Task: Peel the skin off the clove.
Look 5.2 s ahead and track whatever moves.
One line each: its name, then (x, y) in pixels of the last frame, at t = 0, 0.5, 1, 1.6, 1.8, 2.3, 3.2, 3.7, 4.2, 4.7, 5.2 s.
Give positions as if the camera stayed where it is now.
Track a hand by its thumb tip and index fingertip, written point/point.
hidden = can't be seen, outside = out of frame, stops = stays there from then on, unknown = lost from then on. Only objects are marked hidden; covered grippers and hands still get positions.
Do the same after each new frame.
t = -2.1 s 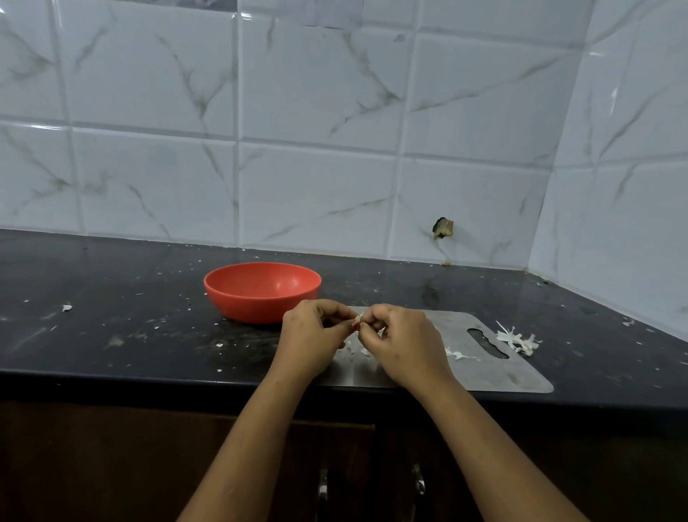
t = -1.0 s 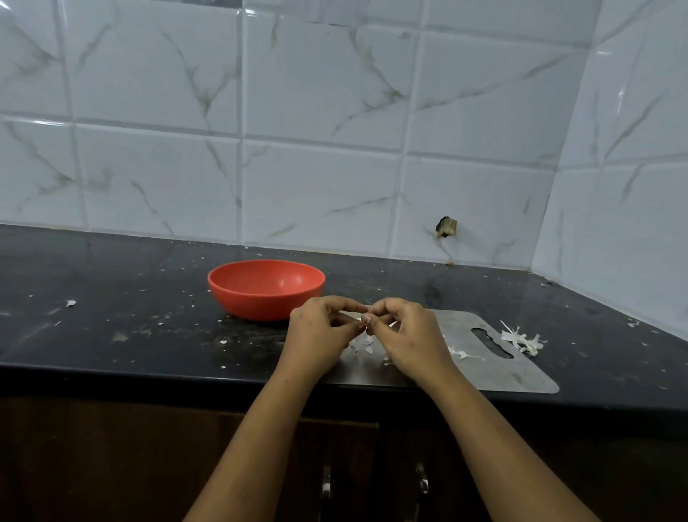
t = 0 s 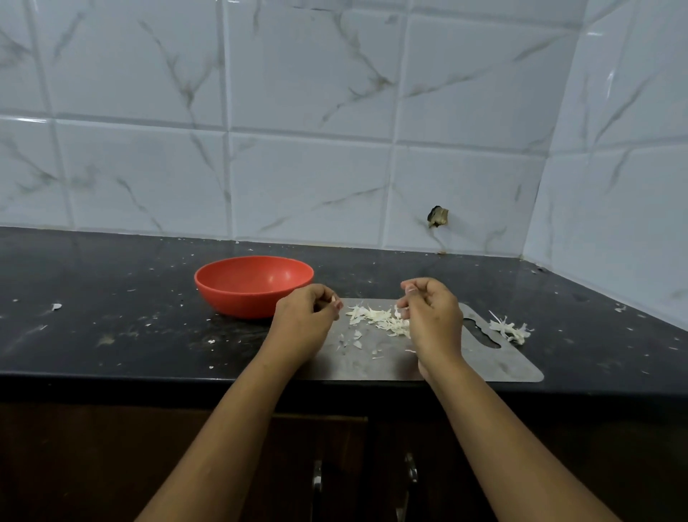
small garlic clove: hidden hidden hidden (344, 324) (326, 318) (351, 315) (379, 306) (360, 334) stops
left hand: (337, 297)/(341, 304) (298, 246)/(302, 247) (272, 258)/(291, 259) (324, 321)/(339, 310) (314, 318)/(335, 300) (322, 321)/(337, 302) (328, 326)/(347, 308) (327, 329)/(347, 318) (334, 325)/(349, 319) (338, 328)/(351, 324) (332, 332)/(351, 326)
right hand: (412, 287)/(402, 285) (416, 289)/(402, 290) (411, 304)/(395, 309) (353, 323)/(344, 325) (333, 322)/(323, 317) (352, 321)/(346, 316) (376, 306)/(371, 300) (355, 334)/(357, 334) (355, 334)/(362, 339) (362, 338)/(365, 339) (356, 333)/(367, 338)

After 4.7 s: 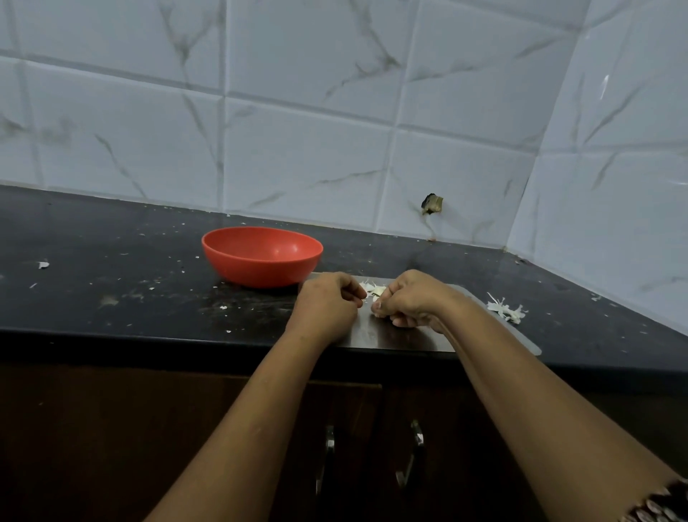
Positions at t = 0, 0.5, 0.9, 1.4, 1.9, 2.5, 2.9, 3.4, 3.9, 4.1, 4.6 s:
small garlic clove: (375, 309) (372, 309) (375, 301) (362, 291) (375, 289) (377, 289) (382, 282) (382, 279) (379, 279) (379, 279) (379, 272)
left hand: (351, 300)/(364, 297) (345, 305)/(364, 299) (362, 302)/(368, 295) (362, 283)/(354, 294) (371, 324)/(370, 325) (370, 280)/(378, 296) (374, 285)/(381, 295) (371, 285)/(364, 287) (375, 280)/(382, 274) (376, 279)/(385, 274) (377, 272)/(387, 271)
right hand: (373, 312)/(377, 313) (365, 307)/(375, 313) (369, 300)/(376, 308) (358, 287)/(362, 306) (368, 284)/(370, 301) (379, 278)/(369, 283) (385, 280)/(370, 270) (382, 277)/(371, 273) (380, 282)/(370, 279) (380, 284)/(372, 282) (376, 272)/(362, 287)

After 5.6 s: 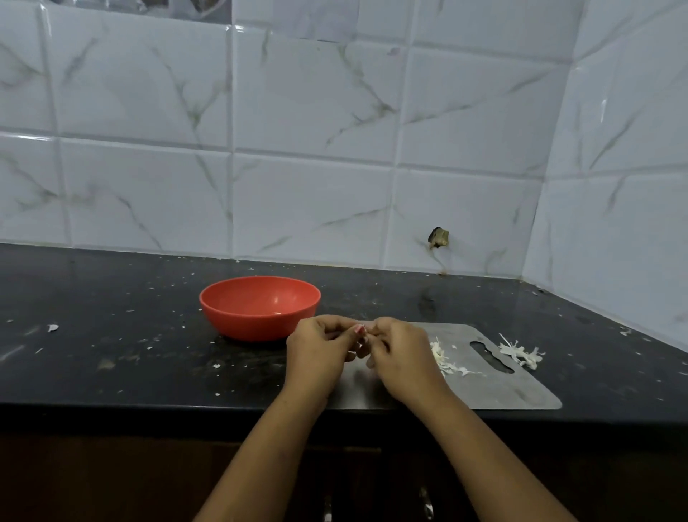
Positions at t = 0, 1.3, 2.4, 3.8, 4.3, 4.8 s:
left hand: (358, 328)/(366, 327) (364, 334)/(367, 325) (365, 345)/(363, 330) (364, 343)/(363, 331) (366, 339)/(364, 327) (367, 338)/(364, 320)
right hand: (367, 329)/(358, 335) (369, 332)/(360, 335) (376, 339)/(367, 347) (378, 334)/(364, 343) (377, 332)/(364, 340) (382, 327)/(366, 339)

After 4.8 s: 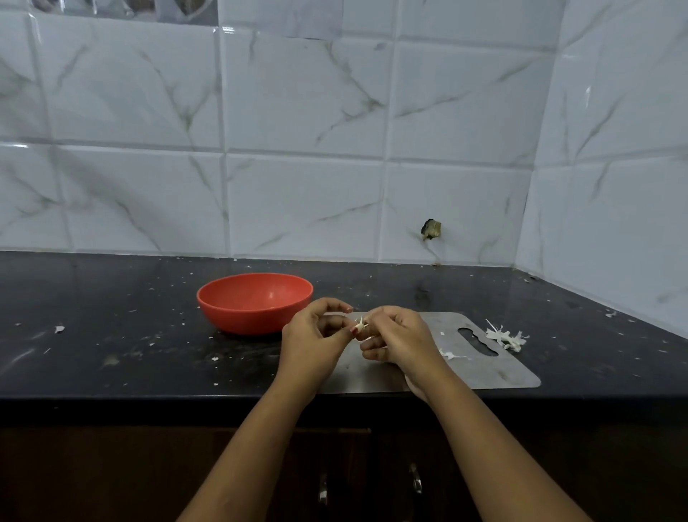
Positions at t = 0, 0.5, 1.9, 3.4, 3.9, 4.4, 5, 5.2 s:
small garlic clove: hidden hidden hidden hidden hidden hidden (416, 302) (387, 315)
left hand: (356, 328)/(352, 311) (353, 327)/(341, 308) (342, 319)/(351, 318) (267, 281)/(279, 268) (270, 290)/(277, 290) (282, 282)/(283, 282) (368, 313)/(376, 313) (333, 311)/(364, 300)
right hand: (371, 316)/(355, 328) (367, 321)/(357, 327) (366, 320)/(354, 329) (385, 328)/(361, 326) (383, 322)/(361, 321) (378, 329)/(364, 330) (416, 301)/(407, 303) (386, 313)/(374, 314)

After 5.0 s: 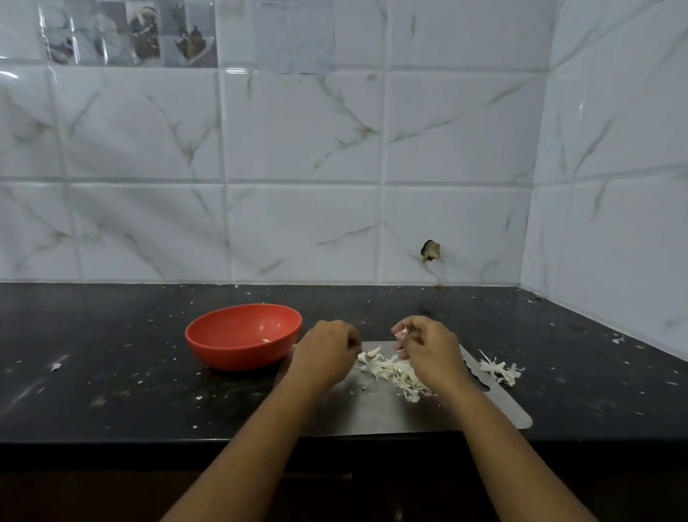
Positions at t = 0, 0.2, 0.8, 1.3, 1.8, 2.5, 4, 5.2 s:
small garlic clove: (402, 335) (372, 349) (355, 338) (375, 341) (362, 378) hidden (331, 371) (344, 363)
left hand: (354, 346)/(364, 345) (318, 346)/(350, 333) (291, 367)/(319, 351) (317, 361)/(323, 358) (320, 375)/(325, 372) (330, 379)/(335, 368) (327, 368)/(332, 364) (344, 356)/(337, 377)
right hand: (403, 333)/(393, 336) (371, 347)/(358, 349) (353, 336)/(342, 335) (374, 337)/(363, 336) (359, 373)/(355, 372) (367, 371)/(360, 379) (334, 368)/(328, 373) (342, 363)/(336, 365)

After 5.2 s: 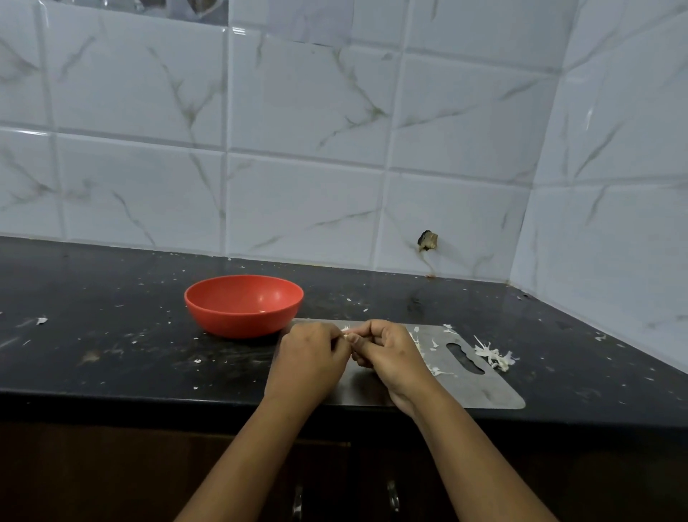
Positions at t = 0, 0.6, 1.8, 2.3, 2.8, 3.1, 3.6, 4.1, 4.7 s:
small garlic clove: (348, 337) (351, 332) (345, 329) (355, 329) (351, 333) (336, 329) (344, 330) (341, 327) (338, 322)
left hand: (349, 330)/(340, 351) (348, 326)/(358, 344) (336, 326)/(350, 330) (332, 327)/(343, 334) (343, 331)/(347, 330) (333, 329)/(343, 328) (340, 335)/(347, 328) (344, 329)/(341, 325) (344, 325)/(335, 319)
right hand: (346, 337)/(340, 339) (352, 327)/(344, 331) (350, 331)/(338, 321) (356, 327)/(351, 322) (356, 328)/(353, 323) (336, 328)/(333, 327) (343, 327)/(341, 328) (344, 321)/(338, 324) (344, 316)/(338, 322)

